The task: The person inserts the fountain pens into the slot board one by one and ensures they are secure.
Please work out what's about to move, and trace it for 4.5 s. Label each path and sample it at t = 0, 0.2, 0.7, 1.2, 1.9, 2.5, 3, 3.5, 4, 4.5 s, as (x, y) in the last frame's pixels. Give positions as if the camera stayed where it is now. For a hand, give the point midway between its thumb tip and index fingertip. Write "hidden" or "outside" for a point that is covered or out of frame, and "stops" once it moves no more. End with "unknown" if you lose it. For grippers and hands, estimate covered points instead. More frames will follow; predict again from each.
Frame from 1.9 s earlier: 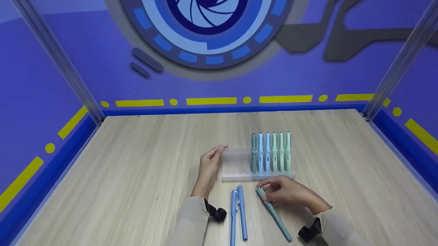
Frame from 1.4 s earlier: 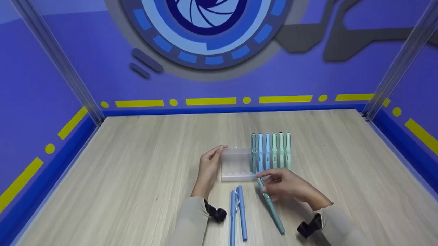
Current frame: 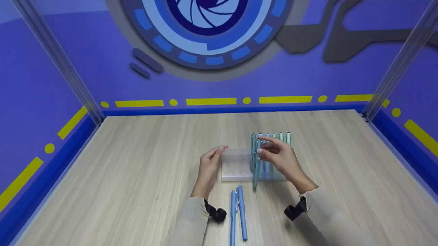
dark green fountain pen: (257, 165) (255, 161) (252, 154) (250, 156) (249, 157) (249, 157) (247, 155) stops
right hand: (260, 147) (260, 144) (257, 140) (255, 143) (250, 147) (250, 146) (249, 143) (248, 141) stops

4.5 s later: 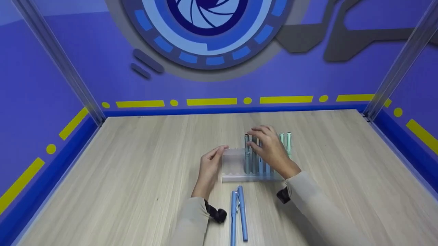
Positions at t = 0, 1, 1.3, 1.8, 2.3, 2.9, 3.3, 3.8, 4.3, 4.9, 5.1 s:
blue fountain pen: (243, 213) (243, 213) (243, 213) (243, 213) (243, 214) (244, 214) (246, 214) (248, 213) (250, 208) (250, 193) (248, 188)
right hand: (250, 140) (246, 168) (244, 180) (242, 191) (239, 194) (239, 196) (240, 196) (243, 194) (244, 189) (245, 174) (245, 169)

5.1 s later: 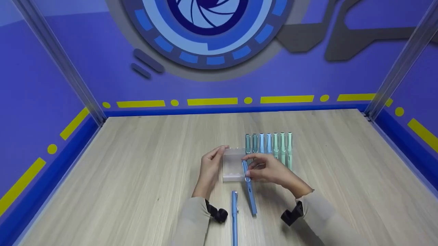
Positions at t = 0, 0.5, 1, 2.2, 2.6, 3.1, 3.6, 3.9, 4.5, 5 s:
blue fountain pen: (249, 188) (247, 174) (244, 163) (244, 155) (243, 156) (243, 157) (243, 157) (242, 156) stops
right hand: (246, 169) (246, 157) (248, 148) (248, 143) (246, 145) (246, 147) (245, 146) (243, 145) (243, 141) (242, 141)

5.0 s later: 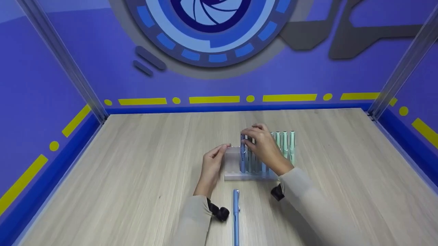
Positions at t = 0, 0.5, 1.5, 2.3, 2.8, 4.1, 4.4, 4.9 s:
blue fountain pen: (237, 217) (237, 217) (237, 217) (237, 217) (232, 220) (231, 214) (232, 209) (235, 196)
right hand: (244, 139) (245, 140) (242, 179) (239, 197) (238, 200) (236, 191) (237, 184) (239, 173)

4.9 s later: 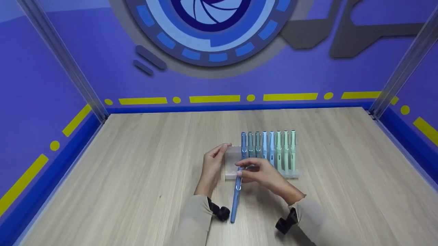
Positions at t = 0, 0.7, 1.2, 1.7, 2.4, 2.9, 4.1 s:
blue fountain pen: (236, 195) (240, 172) (241, 157) (240, 156) (238, 156) stops
right hand: (239, 172) (244, 154) (246, 145) (243, 145) (240, 144) (239, 143) (237, 138)

